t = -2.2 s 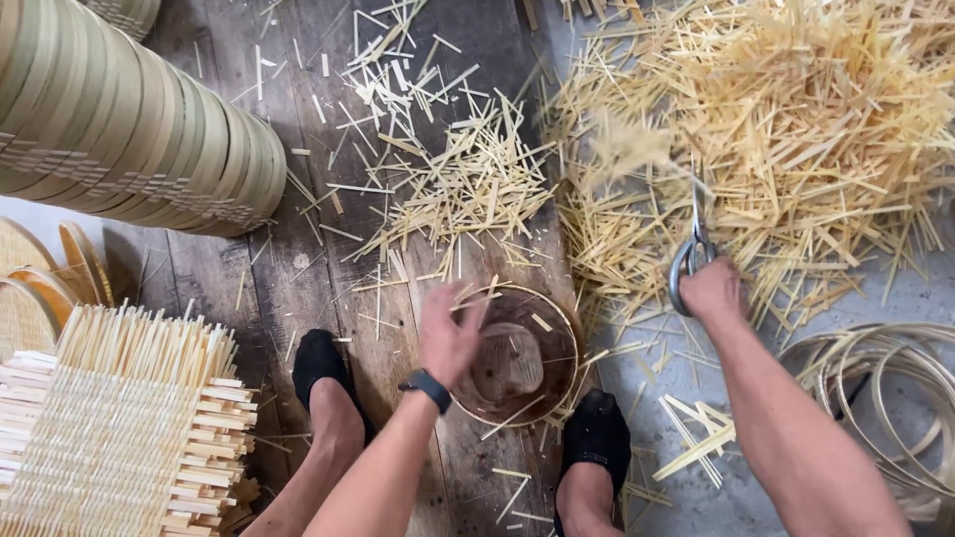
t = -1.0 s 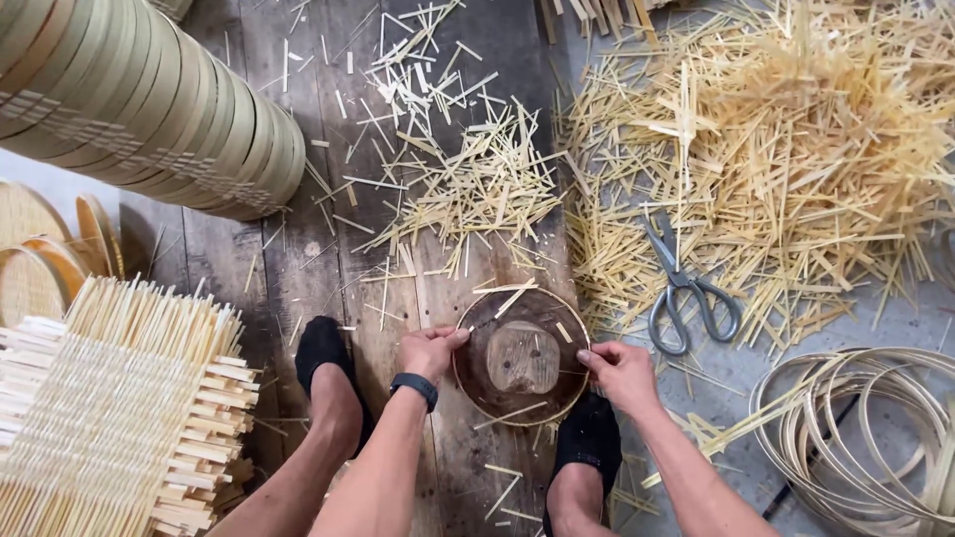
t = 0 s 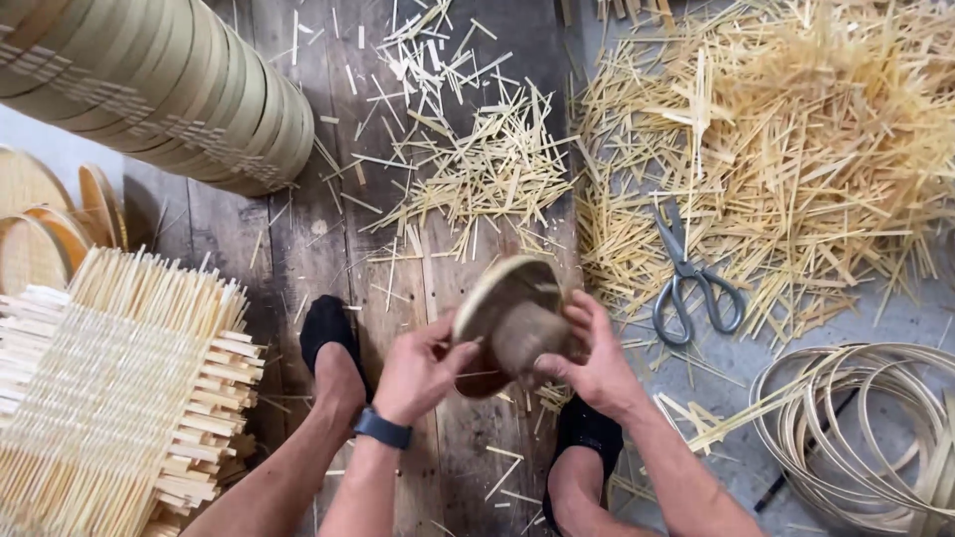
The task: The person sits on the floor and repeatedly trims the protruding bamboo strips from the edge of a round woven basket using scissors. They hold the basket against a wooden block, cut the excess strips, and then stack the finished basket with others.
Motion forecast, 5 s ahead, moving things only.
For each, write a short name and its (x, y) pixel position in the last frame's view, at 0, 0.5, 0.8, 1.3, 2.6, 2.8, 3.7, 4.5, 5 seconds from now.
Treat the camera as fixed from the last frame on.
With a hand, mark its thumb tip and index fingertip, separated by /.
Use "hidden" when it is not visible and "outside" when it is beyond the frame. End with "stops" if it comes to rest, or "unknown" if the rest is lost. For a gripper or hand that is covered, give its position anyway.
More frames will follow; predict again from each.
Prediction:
round wooden mold with knob: (518, 328) (579, 349) (659, 323) (618, 331) (545, 354) (536, 317) (471, 254) hidden hidden
round woven bamboo basket: (492, 298) (484, 321) (475, 310) (409, 154) outside outside hidden hidden hidden
tall stack of bamboo baskets: (164, 90) (164, 90) (164, 90) (164, 90) (164, 90) (164, 90) (52, 3) outside outside
left hand: (472, 348)/(469, 324) (426, 284)/(438, 307) (447, 295)/(428, 268) (380, 246)/(404, 228) (308, 260)/(322, 226) (343, 247)/(358, 206) (261, 114)/(252, 79) (237, 70)/(227, 43) (207, 91)/(222, 36)
right hand: (542, 357)/(581, 298) (630, 349)/(604, 304) (719, 338)/(696, 302) (676, 333)/(660, 305) (571, 375)/(544, 288) (538, 350)/(510, 282) (456, 287)/(457, 277) unknown

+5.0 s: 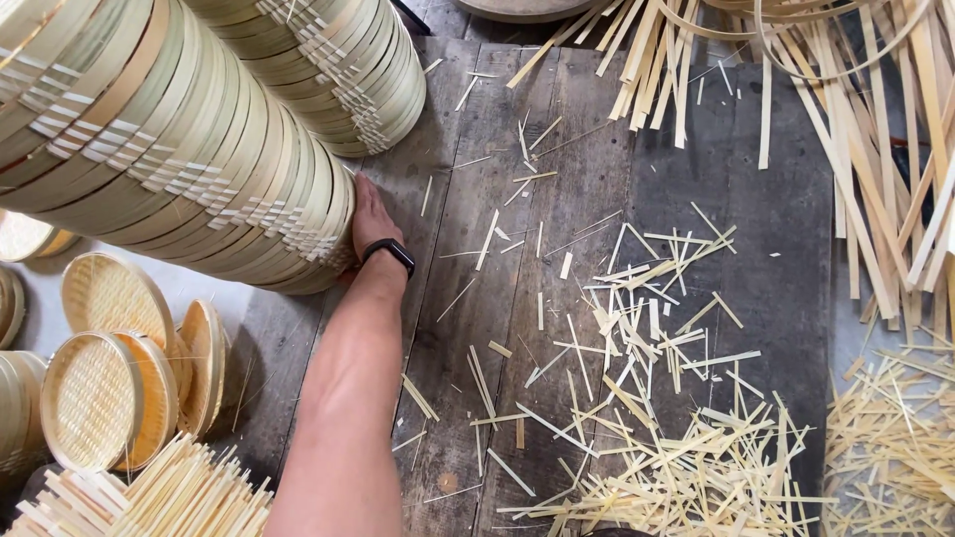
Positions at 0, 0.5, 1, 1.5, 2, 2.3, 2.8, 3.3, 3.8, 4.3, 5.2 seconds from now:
tall stack of bamboo baskets: (172, 157) (150, 291) stops
woven bamboo mat (basket body): (149, 504) (149, 504) (149, 504) (149, 504) (149, 504) (149, 504) outside outside (327, 517) outside outside
left hand: (343, 276)/(380, 213) (408, 383)/(412, 328) outside outside outside outside outside outside outside outside outside

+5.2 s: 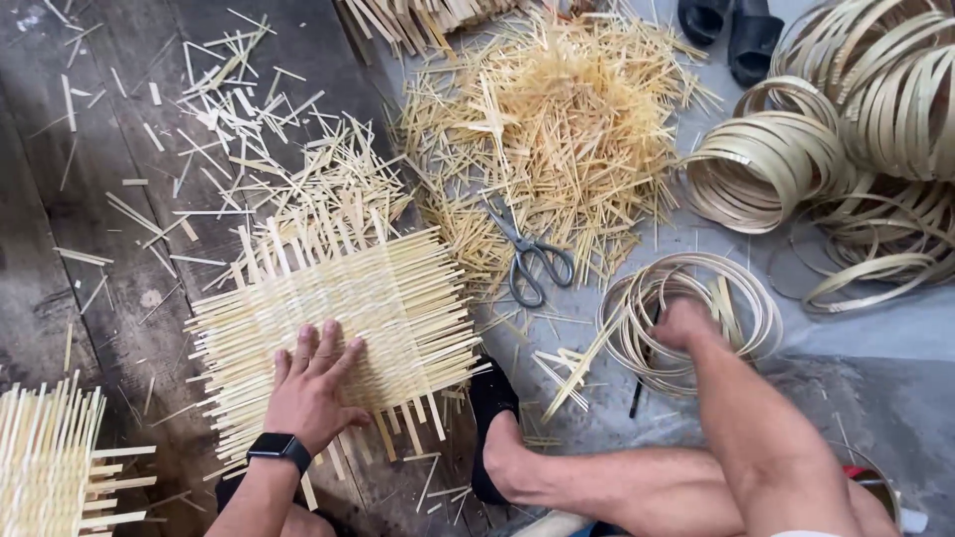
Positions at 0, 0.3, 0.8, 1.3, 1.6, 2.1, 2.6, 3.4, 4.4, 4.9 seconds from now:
woven bamboo mat (basket body): (336, 336) (347, 345) (363, 352) (363, 352) (363, 352) (363, 352) (363, 352) (363, 352) (318, 344) (320, 351)
thin bamboo hoop: hidden (734, 255) (525, 415) (444, 387) (407, 374) (401, 385) (356, 356) (350, 347) (334, 347) (334, 358)
left hand: (370, 424)/(359, 336) (371, 429)/(364, 341) (450, 367)/(452, 332) (376, 339)/(419, 413) (234, 365)/(274, 378) (265, 340)/(281, 376) (274, 372)/(267, 369) (280, 384)/(274, 380) (302, 304)/(296, 287) (298, 299)/(311, 298)
right hand: (655, 331)/(660, 328) (666, 286)/(678, 272) (508, 340)/(502, 307) (438, 394)/(432, 397) (506, 279)/(473, 304) (481, 272)/(455, 305) (415, 317)/(421, 309) (405, 310)/(411, 299) (329, 447)/(302, 366) (316, 340)/(297, 310)

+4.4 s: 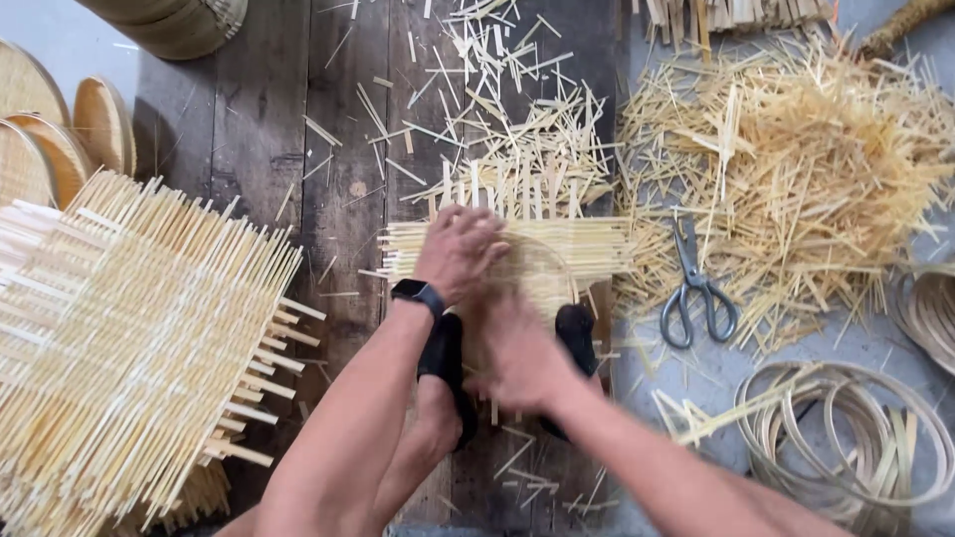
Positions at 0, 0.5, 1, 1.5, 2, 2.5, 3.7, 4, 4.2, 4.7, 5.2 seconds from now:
metal scissors: (694, 280) (694, 280) (694, 280) (694, 280) (694, 280) (694, 280) (627, 332) (630, 302) (631, 308) stops
round wooden mold with knob: hidden hidden hidden hidden hidden (558, 268) (562, 321) (568, 317) (560, 318) stops
woven bamboo mat (basket body): (507, 291) (501, 296) (513, 303) (506, 298) (502, 298) (572, 259) (574, 316) (580, 315) (572, 316) stops
left hand: (502, 246)/(501, 227) (491, 237)/(498, 240) (502, 232)/(485, 246) (448, 254)/(446, 265) (468, 279)/(446, 256) (535, 333)/(560, 322) (578, 342)/(579, 277) (579, 354)/(590, 288) (560, 358)/(588, 293) (585, 353)/(545, 275) (569, 358)/(568, 284)
right hand: (468, 382)/(478, 301) (501, 285)/(498, 251) (535, 227)/(527, 228) (466, 230)/(478, 237) (680, 258)/(686, 256) (703, 357)/(707, 351) (641, 354)/(650, 344) (640, 328)/(659, 314) (658, 319)/(659, 316) (627, 332)/(645, 322) (647, 324)/(655, 320)

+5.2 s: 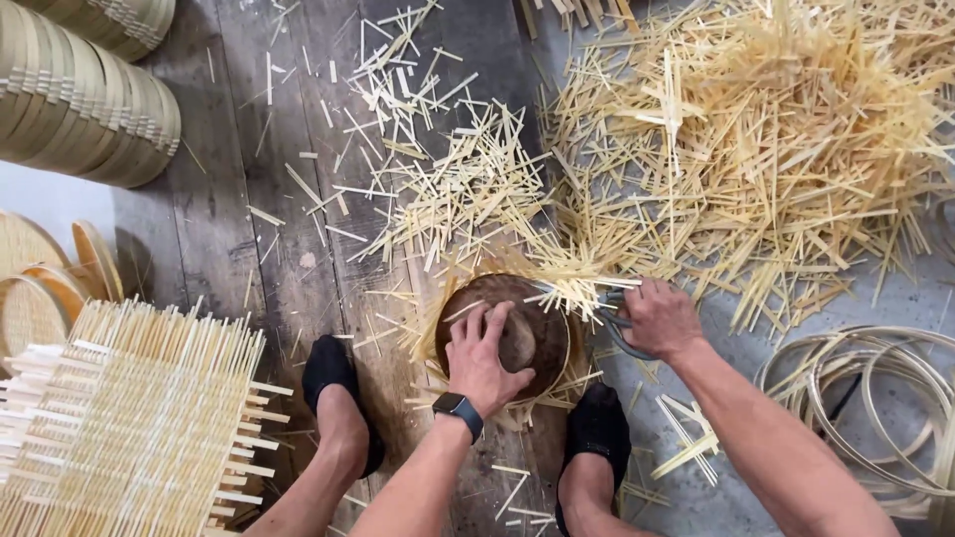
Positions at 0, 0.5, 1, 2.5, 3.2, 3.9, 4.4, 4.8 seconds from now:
metal scissors: (606, 303) (582, 305) (565, 301) (590, 315) (555, 303) (573, 311) (674, 238) (696, 244)
round wooden mold with knob: (504, 339) (507, 350) (498, 348) (486, 348) (489, 359) (485, 357) (491, 358) (512, 352)
woven bamboo mat (basket body): (504, 339) (507, 350) (497, 348) (483, 347) (485, 359) (482, 357) (488, 357) (510, 351)
clump of bamboo trimmings: (575, 288) (579, 295) (573, 295) (561, 283) (554, 287) (555, 283) (678, 176) hidden
left hand: (526, 374)/(505, 299) (507, 394)/(534, 330) (517, 377)/(506, 312) (517, 378)/(481, 307) (508, 396)/(506, 324) (503, 402)/(516, 346) (490, 339)/(467, 301) (490, 286)/(483, 286)
right hand: (628, 311)/(637, 305) (610, 318)/(618, 289) (610, 318)/(604, 288) (622, 297)/(620, 292) (580, 324)/(593, 291) (600, 321)/(607, 307) (661, 253)/(691, 267) (576, 322)/(584, 304)

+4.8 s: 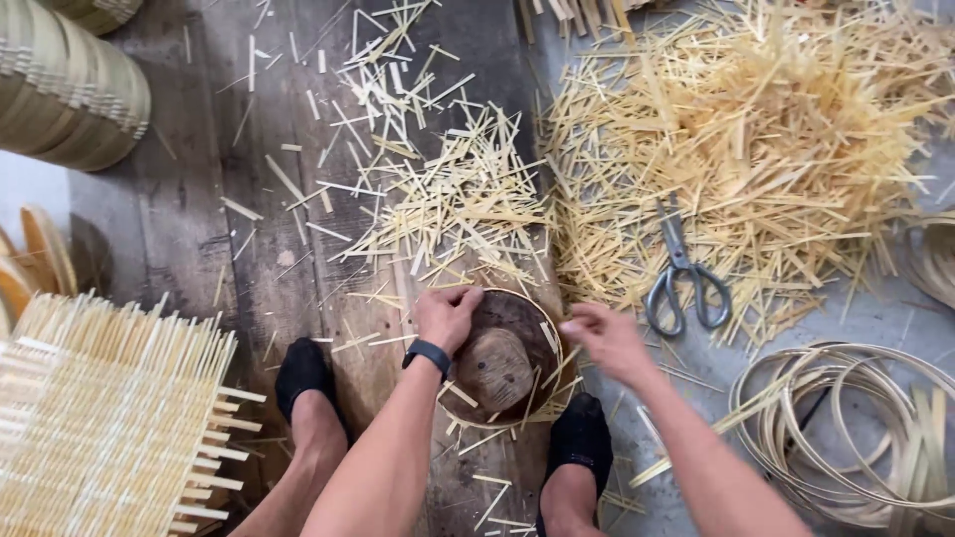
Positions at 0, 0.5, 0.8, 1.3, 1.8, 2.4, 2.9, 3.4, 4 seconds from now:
round wooden mold with knob: (497, 358) (513, 356) (502, 345) (497, 350) (510, 341) (555, 351) (652, 342) (594, 384) hidden
woven bamboo mat (basket body): (497, 358) (511, 356) (502, 344) (498, 348) (510, 338) (517, 324) (322, 242) (237, 212) (237, 212)
left hand: (477, 290)/(469, 290) (509, 283)/(497, 281) (437, 328)/(432, 319) (425, 340)/(428, 346) (485, 401)/(460, 381) (494, 334)/(494, 311) (309, 299)/(309, 291) (296, 249)/(306, 257) (554, 38)/(511, 5)
right hand: (563, 329)/(571, 311) (569, 325)/(571, 323) (564, 353)/(574, 354) (569, 349)/(566, 347) (559, 375)/(558, 380) (552, 388)/(581, 325) (695, 385)/(689, 333) (607, 410)/(583, 382) outside/(861, 1)

